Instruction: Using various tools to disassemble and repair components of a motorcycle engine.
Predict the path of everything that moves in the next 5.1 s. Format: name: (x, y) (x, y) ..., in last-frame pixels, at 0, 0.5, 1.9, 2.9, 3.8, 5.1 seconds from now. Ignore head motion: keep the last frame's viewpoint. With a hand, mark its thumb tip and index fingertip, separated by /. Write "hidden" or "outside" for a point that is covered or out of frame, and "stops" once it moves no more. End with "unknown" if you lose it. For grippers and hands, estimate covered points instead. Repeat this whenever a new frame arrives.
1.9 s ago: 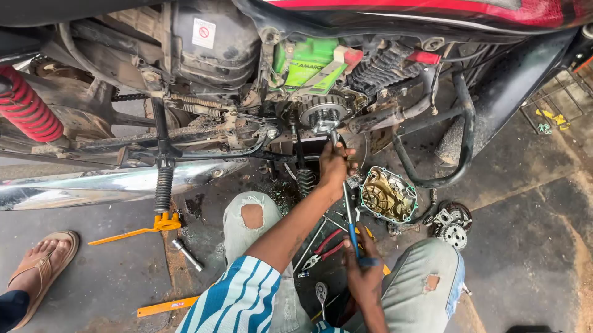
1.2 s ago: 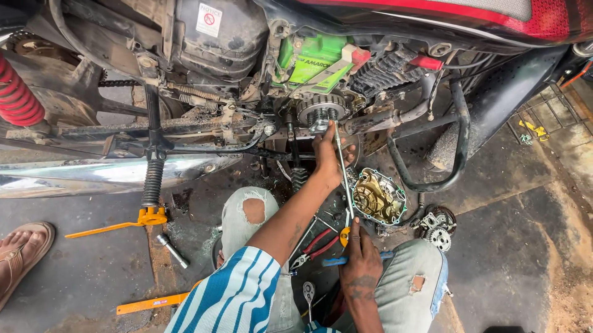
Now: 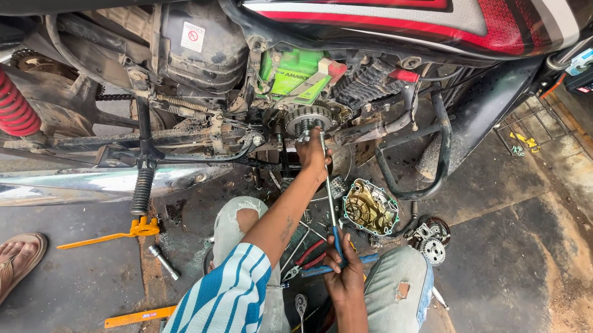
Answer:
left hand: (319, 127)/(307, 138) (320, 122)/(306, 133) (317, 124)/(306, 137) (320, 129)/(307, 143) (316, 127)/(317, 123) (322, 123)/(325, 132)
right hand: (350, 238)/(337, 231) (336, 266)/(360, 253) (354, 258)/(342, 263) (345, 256)/(339, 263) (336, 259)/(340, 259) (334, 255)/(341, 247)

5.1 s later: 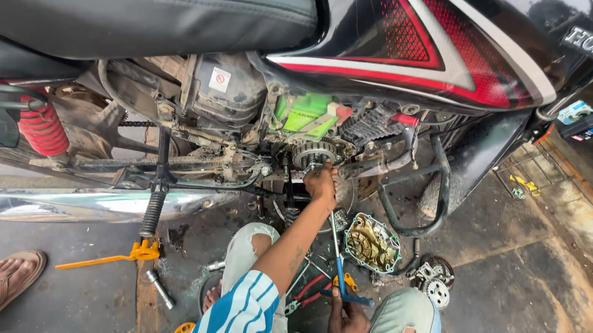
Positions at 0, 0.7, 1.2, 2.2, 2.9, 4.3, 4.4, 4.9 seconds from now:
left hand: (329, 160)/(332, 168) (327, 161)/(329, 168) (330, 161)/(329, 169) (321, 162)/(322, 165) (327, 165)/(328, 166) (316, 162)/(322, 161) (313, 163)/(319, 162) (313, 165)/(317, 163)
right hand: (336, 291)/(342, 283) (339, 302)/(355, 287) (361, 293)/(346, 293) (345, 300)/(352, 292) (332, 291)/(347, 271) (327, 280)/(339, 263) (329, 276)/(337, 267) (347, 284)/(336, 280)

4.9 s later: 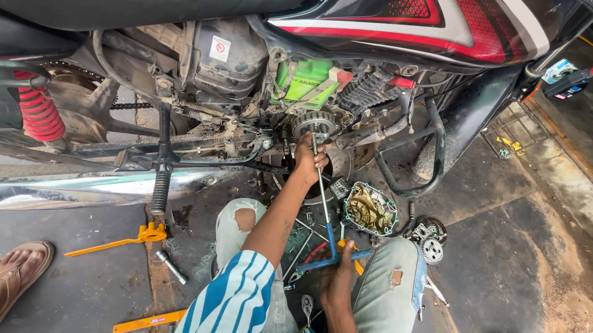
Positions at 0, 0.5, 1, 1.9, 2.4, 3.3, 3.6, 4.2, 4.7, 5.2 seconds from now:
T-handle socket wrench with blue grip: (325, 205) (325, 204) (324, 207) (325, 208) (320, 207) (319, 213) (319, 211) (313, 209) (312, 210) (317, 205)
left hand: (309, 134)/(313, 132) (309, 132)/(312, 132) (311, 135)/(314, 134) (308, 132)/(311, 136) (304, 131)/(309, 133) (305, 152)/(299, 143) (301, 149)/(308, 147) (303, 140)/(308, 144) (304, 141)/(312, 145) (302, 141)/(307, 148)
right hand: (349, 244)/(338, 242) (336, 268)/(370, 253) (338, 268)/(330, 272) (343, 265)/(327, 273) (340, 265)/(331, 273) (329, 264)/(328, 253) (323, 256)/(332, 245) (316, 267)/(324, 247) (308, 269)/(315, 248) (313, 272)/(319, 259)

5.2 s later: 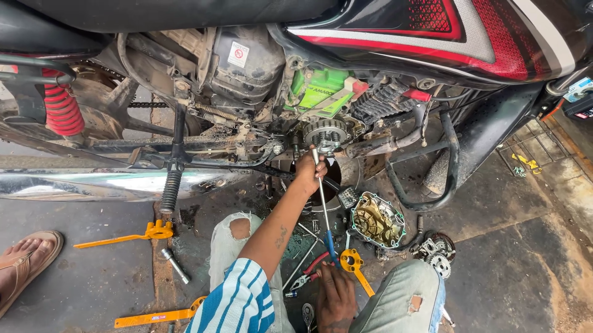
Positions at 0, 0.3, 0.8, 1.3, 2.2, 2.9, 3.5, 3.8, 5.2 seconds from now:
right hand: (316, 278)/(323, 265) (343, 269)/(362, 248) (339, 263)/(341, 246) (322, 257)/(332, 238) (351, 245)/(321, 240) (337, 277)/(328, 279) (334, 272)/(326, 274) (317, 279)/(335, 277) (332, 272)/(321, 276)

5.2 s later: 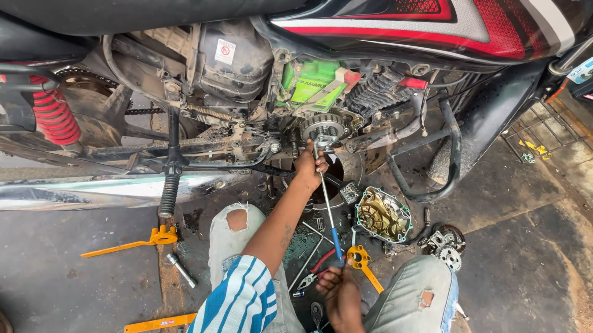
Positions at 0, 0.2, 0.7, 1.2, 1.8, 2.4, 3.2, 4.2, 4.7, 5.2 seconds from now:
T-handle socket wrench with blue grip: (328, 208) (328, 210) (330, 214) (326, 212) (324, 209) (325, 211) (326, 211) (338, 215) (337, 216) (341, 213)
left hand: (309, 139)/(317, 149) (310, 141)/(317, 150) (308, 142)/(316, 154) (310, 141)/(317, 149) (309, 140)/(316, 150) (309, 141)/(317, 151) (315, 152)/(321, 151) (322, 148)/(328, 151) (328, 149)/(333, 151) (330, 152)/(332, 150)
right hand: (339, 265)/(327, 270) (329, 274)/(330, 271) (337, 274)/(350, 261) (340, 266)/(333, 270) (343, 266)/(331, 274) (333, 263)/(340, 263) (335, 261)/(332, 254) (340, 265)/(351, 247) (349, 258)/(341, 250) (356, 269)/(369, 265)

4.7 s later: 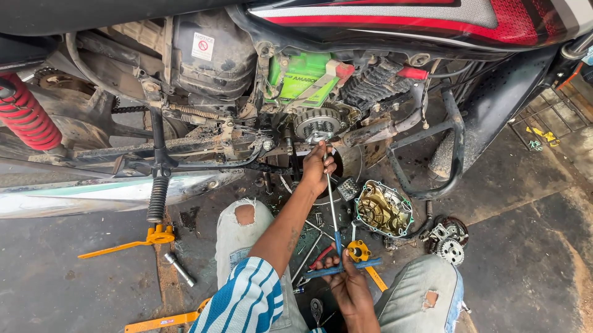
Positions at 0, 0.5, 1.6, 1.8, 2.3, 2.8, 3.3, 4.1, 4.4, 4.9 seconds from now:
right hand: (345, 254)/(338, 246) (353, 266)/(367, 260) (359, 258)/(351, 262) (358, 257)/(352, 264) (372, 258)/(372, 259) (367, 259)/(373, 260) (359, 258)/(362, 259) (354, 256)/(352, 258) (358, 259)/(346, 263) (356, 261)/(354, 258)

